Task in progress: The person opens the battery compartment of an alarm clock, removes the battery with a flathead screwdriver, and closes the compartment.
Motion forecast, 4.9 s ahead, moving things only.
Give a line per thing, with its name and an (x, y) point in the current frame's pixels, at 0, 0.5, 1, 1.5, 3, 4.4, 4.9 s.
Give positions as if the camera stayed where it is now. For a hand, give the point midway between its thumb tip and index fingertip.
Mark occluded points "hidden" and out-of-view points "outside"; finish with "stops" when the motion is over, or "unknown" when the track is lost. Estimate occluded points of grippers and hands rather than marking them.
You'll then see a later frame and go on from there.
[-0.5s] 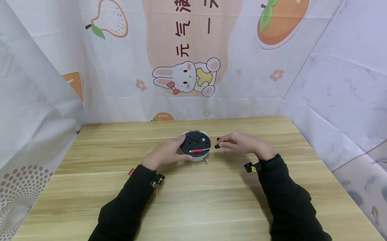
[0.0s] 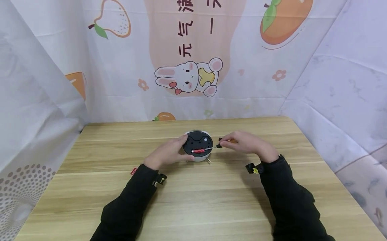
yellow-handled screwdriver: (221, 145) (217, 145) (220, 147) (220, 146) (227, 136) (239, 138) (243, 137)
right hand: (223, 146) (220, 150) (222, 148) (222, 147) (229, 138) (244, 138) (248, 140)

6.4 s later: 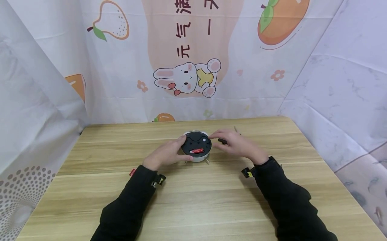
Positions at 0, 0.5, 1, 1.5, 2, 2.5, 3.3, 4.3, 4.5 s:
red battery: (197, 151) (197, 151) (197, 151) (197, 151) (197, 151) (197, 151) (203, 144) (228, 137) (228, 137)
right hand: (214, 143) (205, 151) (203, 153) (202, 152) (201, 152) (201, 153) (208, 144) (232, 136) (233, 137)

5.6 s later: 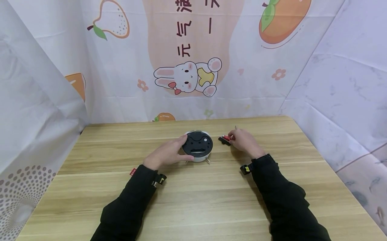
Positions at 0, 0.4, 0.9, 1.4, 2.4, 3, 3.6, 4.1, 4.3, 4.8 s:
black battery cover: (225, 141) (225, 141) (225, 141) (224, 142) (221, 141) (211, 139) (197, 147) stops
right hand: (233, 139) (230, 138) (229, 140) (228, 147) (227, 140) (217, 139) (204, 147) stops

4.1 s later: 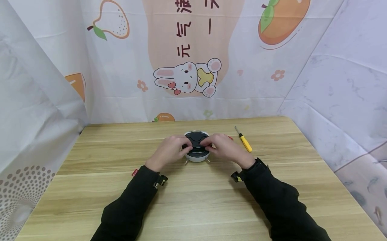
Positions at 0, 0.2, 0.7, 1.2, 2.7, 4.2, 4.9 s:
right hand: (206, 148) (206, 147) (206, 148) (206, 148) (205, 151) (206, 160) (212, 142)

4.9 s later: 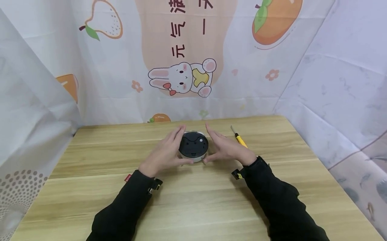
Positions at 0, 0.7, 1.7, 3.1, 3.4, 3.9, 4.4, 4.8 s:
left hand: (192, 145) (187, 152) (185, 151) (188, 153) (188, 154) (190, 156) (191, 151) (193, 147)
right hand: (208, 142) (209, 148) (208, 148) (203, 142) (203, 141) (202, 142) (200, 144) (199, 146)

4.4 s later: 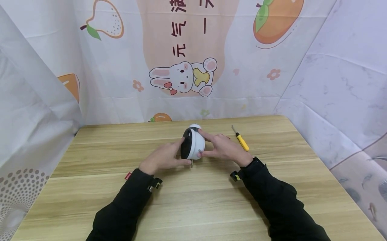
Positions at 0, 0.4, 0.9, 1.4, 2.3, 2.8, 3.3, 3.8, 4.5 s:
left hand: (192, 150) (194, 147) (194, 148) (197, 148) (190, 142) (187, 140) (184, 142) (188, 145) (190, 151)
right hand: (201, 143) (199, 145) (198, 150) (198, 155) (200, 154) (199, 153) (201, 145) (203, 143) (204, 144)

